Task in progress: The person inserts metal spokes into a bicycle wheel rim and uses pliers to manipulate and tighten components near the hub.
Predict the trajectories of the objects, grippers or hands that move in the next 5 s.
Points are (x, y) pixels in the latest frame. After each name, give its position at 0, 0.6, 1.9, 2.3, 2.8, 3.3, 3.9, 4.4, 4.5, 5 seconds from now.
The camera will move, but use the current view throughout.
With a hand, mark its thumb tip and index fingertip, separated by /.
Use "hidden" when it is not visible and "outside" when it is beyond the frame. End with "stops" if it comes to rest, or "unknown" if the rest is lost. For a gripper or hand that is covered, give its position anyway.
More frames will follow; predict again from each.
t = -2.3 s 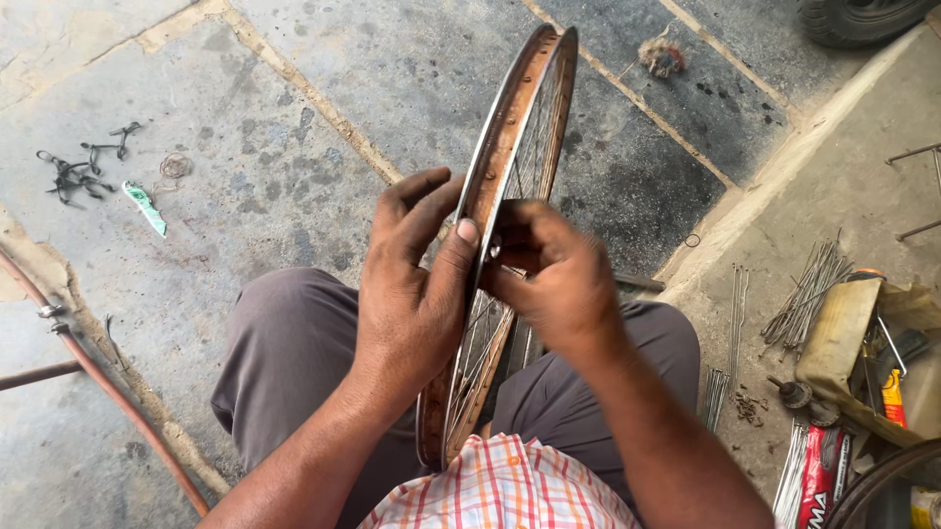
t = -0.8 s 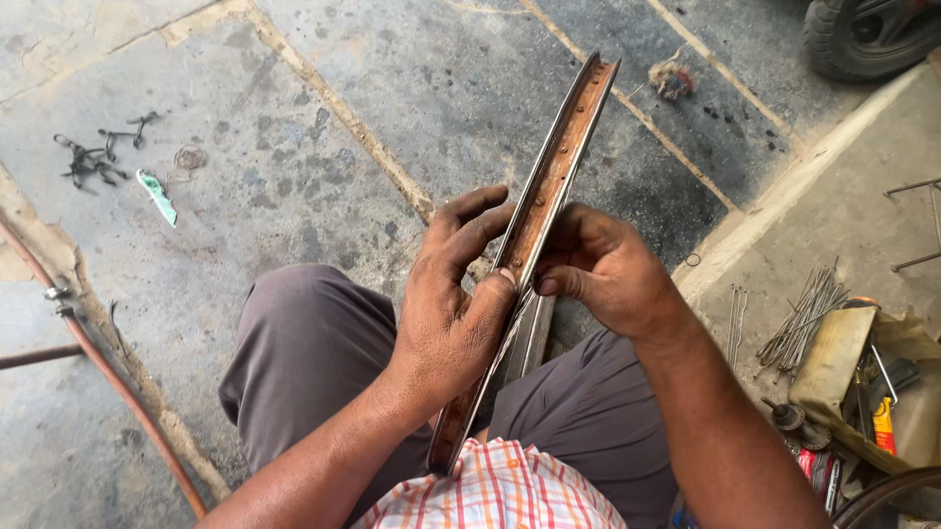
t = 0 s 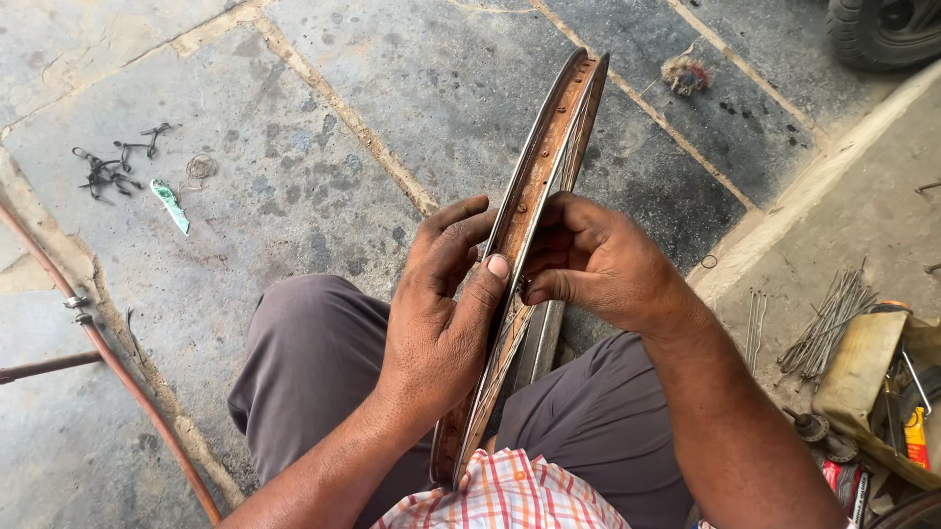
rusty spoked bicycle wheel: (519, 270) (529, 259) (545, 301) (535, 306) (533, 299) (535, 309) (523, 307) (514, 290) (513, 294) (517, 306)
small metal spoke wrench: hidden (547, 296) (560, 349) (556, 332) (551, 309) (537, 296) hidden hidden hidden hidden
left hand: (500, 259)/(501, 218) (518, 264)/(516, 223) (497, 351)/(492, 294) (514, 285)/(513, 240) (508, 289)/(506, 248) (510, 298)/(517, 249) (505, 317)/(483, 267) (475, 333)/(464, 294) (477, 332)/(470, 298) (478, 337)/(473, 299)
right hand: (537, 278)/(517, 227) (520, 260)/(546, 271) (531, 322)/(533, 307) (535, 300)/(513, 262) (508, 308)/(526, 287) (504, 278)/(506, 279) (532, 289)/(505, 281) (510, 275)/(526, 266) (508, 283)/(521, 271) (520, 292)/(497, 258)

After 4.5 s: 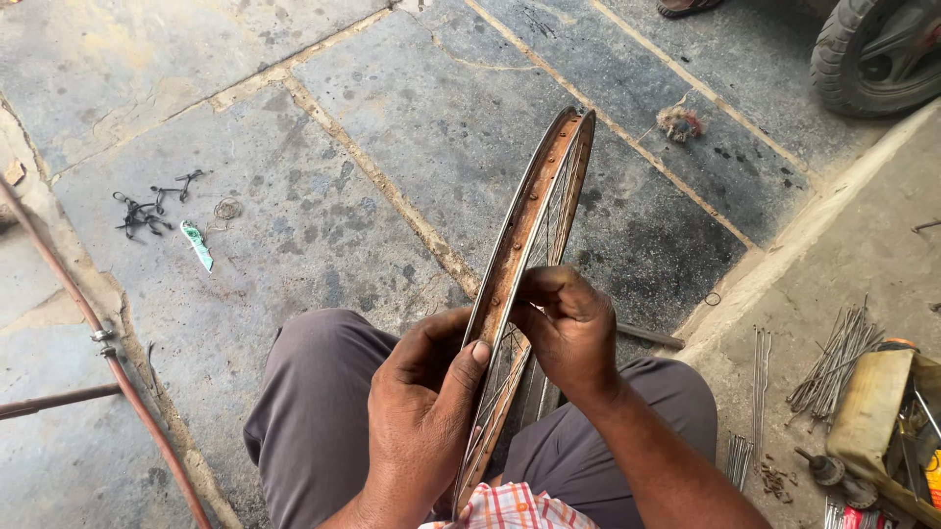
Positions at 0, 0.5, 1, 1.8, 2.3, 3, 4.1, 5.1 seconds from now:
small metal spoke wrench: hidden hidden (535, 329) (526, 333) (536, 336) hidden (542, 308) (529, 313)
left hand: (483, 346)/(476, 318) (484, 350)/(479, 317) (481, 348)/(474, 279) (484, 352)/(459, 264) (483, 357)/(483, 298) (487, 312)/(489, 270) (462, 343)/(460, 295) (489, 289)/(485, 254)
right hand: (511, 306)/(522, 294) (521, 313)/(501, 283) (497, 324)/(496, 314) (497, 316)/(503, 301) (501, 318)/(522, 306) (507, 300)/(484, 294) (501, 299)/(505, 286) (501, 327)/(495, 280)

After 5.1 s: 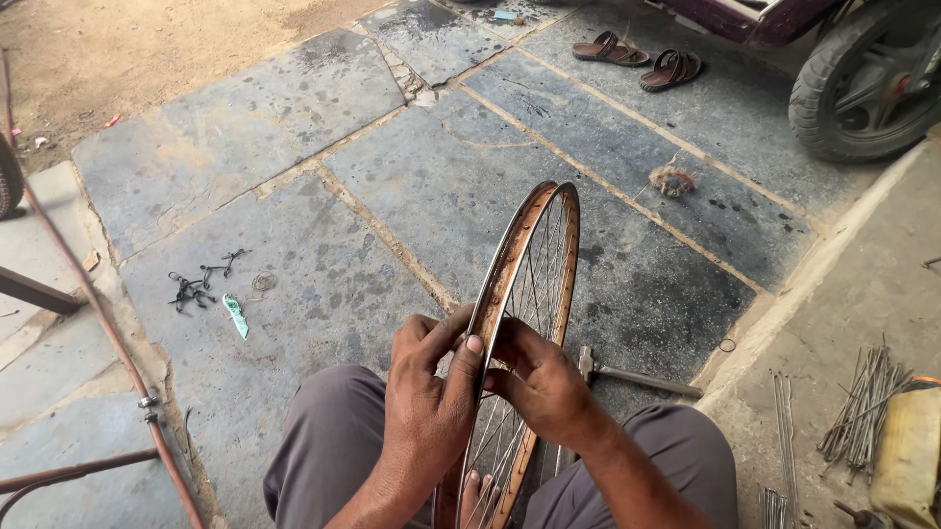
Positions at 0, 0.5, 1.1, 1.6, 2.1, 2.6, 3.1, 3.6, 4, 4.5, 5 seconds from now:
small metal spoke wrench: (513, 361) (506, 364) hidden hidden hidden (521, 354) (520, 365) (520, 377) (505, 377) (524, 378) (520, 391)
left hand: (473, 342)/(470, 312) (477, 339)/(476, 317) (478, 341)/(473, 324) (473, 343)/(472, 325) (467, 373)/(469, 335) (470, 398)/(468, 357) (478, 373)/(474, 338) (482, 352)/(478, 317) (478, 350)/(477, 322) (490, 353)/(494, 326) (489, 356)/(490, 323)
right hand: (489, 376)/(480, 334) (470, 365)/(480, 329) (509, 339)/(478, 335) (494, 360)/(478, 343) (489, 351)/(481, 341) (499, 338)/(503, 333) (501, 360)/(483, 361) (493, 382)/(506, 359) (484, 392)/(492, 369) (500, 386)/(487, 361) (496, 379)/(515, 374)

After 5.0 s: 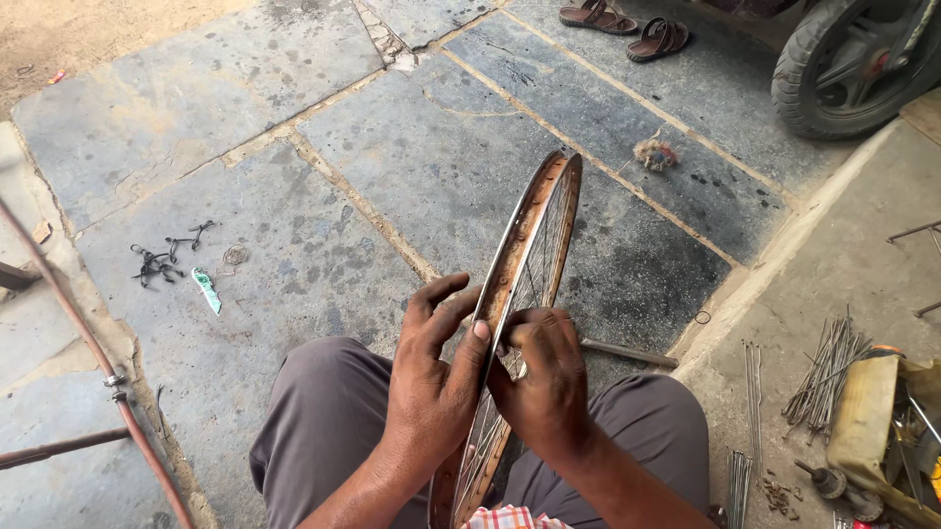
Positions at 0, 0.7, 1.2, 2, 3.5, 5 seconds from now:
rusty spoked bicycle wheel: (506, 347) (516, 346) (509, 346) (511, 349) (487, 342) (494, 346)
left hand: (483, 327)/(484, 292) (503, 333)/(505, 303) (487, 341)/(489, 305) (474, 364)/(468, 323) (450, 319)/(447, 290) (460, 359)/(436, 299)
right hand: (488, 350)/(509, 346) (504, 333)/(519, 331) (508, 352)/(495, 331) (499, 352)/(482, 345) (453, 342)/(466, 294) (486, 355)/(471, 316)

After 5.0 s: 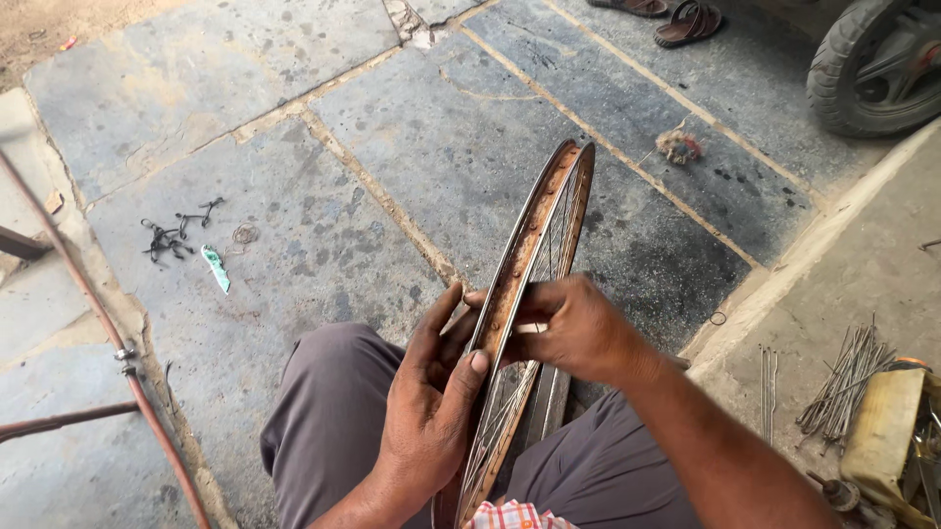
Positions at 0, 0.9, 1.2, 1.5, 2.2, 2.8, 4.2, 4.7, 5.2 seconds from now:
rusty spoked bicycle wheel: (513, 341) (510, 342) (511, 329) (524, 338) (530, 340) (525, 334) (528, 335) (503, 338) (494, 343)
small metal spoke wrench: hidden (515, 342) (523, 349) (531, 357) (546, 338) (541, 336) hidden hidden (490, 324)
left hand: (479, 354)/(456, 289) (478, 357)/(472, 307) (476, 352)/(461, 305) (492, 351)/(485, 293) (505, 365)/(487, 322) (505, 353)/(479, 278) (485, 356)/(483, 314) (466, 313)/(464, 276) (456, 312)/(457, 278)
right hand: (504, 349)/(489, 307) (486, 322)/(504, 323) (517, 333)/(499, 310) (498, 334)/(521, 328) (508, 357)/(502, 302) (506, 329)/(510, 304) (506, 336)/(488, 331) (490, 326)/(482, 315) (467, 319)/(485, 311)

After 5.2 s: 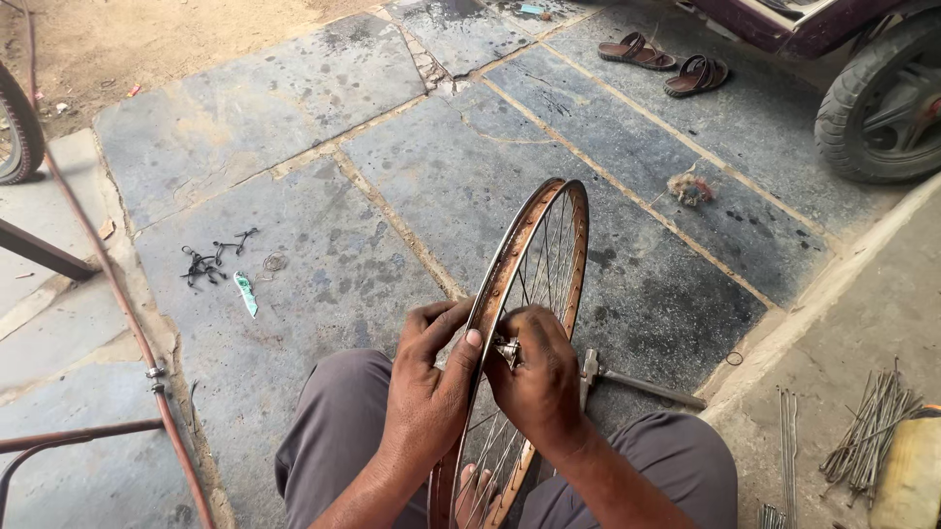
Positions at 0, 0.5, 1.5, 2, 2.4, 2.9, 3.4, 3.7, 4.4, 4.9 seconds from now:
rusty spoked bicycle wheel: (510, 367) (521, 373) (523, 360) (519, 359) (516, 360) (513, 364) (528, 353) (531, 351) (532, 355) (548, 354)
small metal spoke wrench: (507, 350) hidden hidden hidden hidden (511, 382) (512, 375) hidden hidden hidden
left hand: (475, 336)/(477, 305) (484, 385)/(482, 347) (508, 323)/(506, 296) (507, 332)/(502, 303) (486, 338)/(482, 326) (482, 342)/(471, 304) (480, 379)/(481, 334) (497, 340)/(495, 305) (504, 342)/(503, 315) (523, 349)/(521, 315)
right hand: (486, 345)/(502, 337) (523, 337)/(524, 345) (534, 341)/(518, 321) (508, 340)/(530, 351) (514, 356)/(496, 337) (477, 365)/(484, 356) (524, 382)/(514, 363) (521, 337)/(502, 333) (533, 359)/(523, 333) (525, 351)/(539, 361)

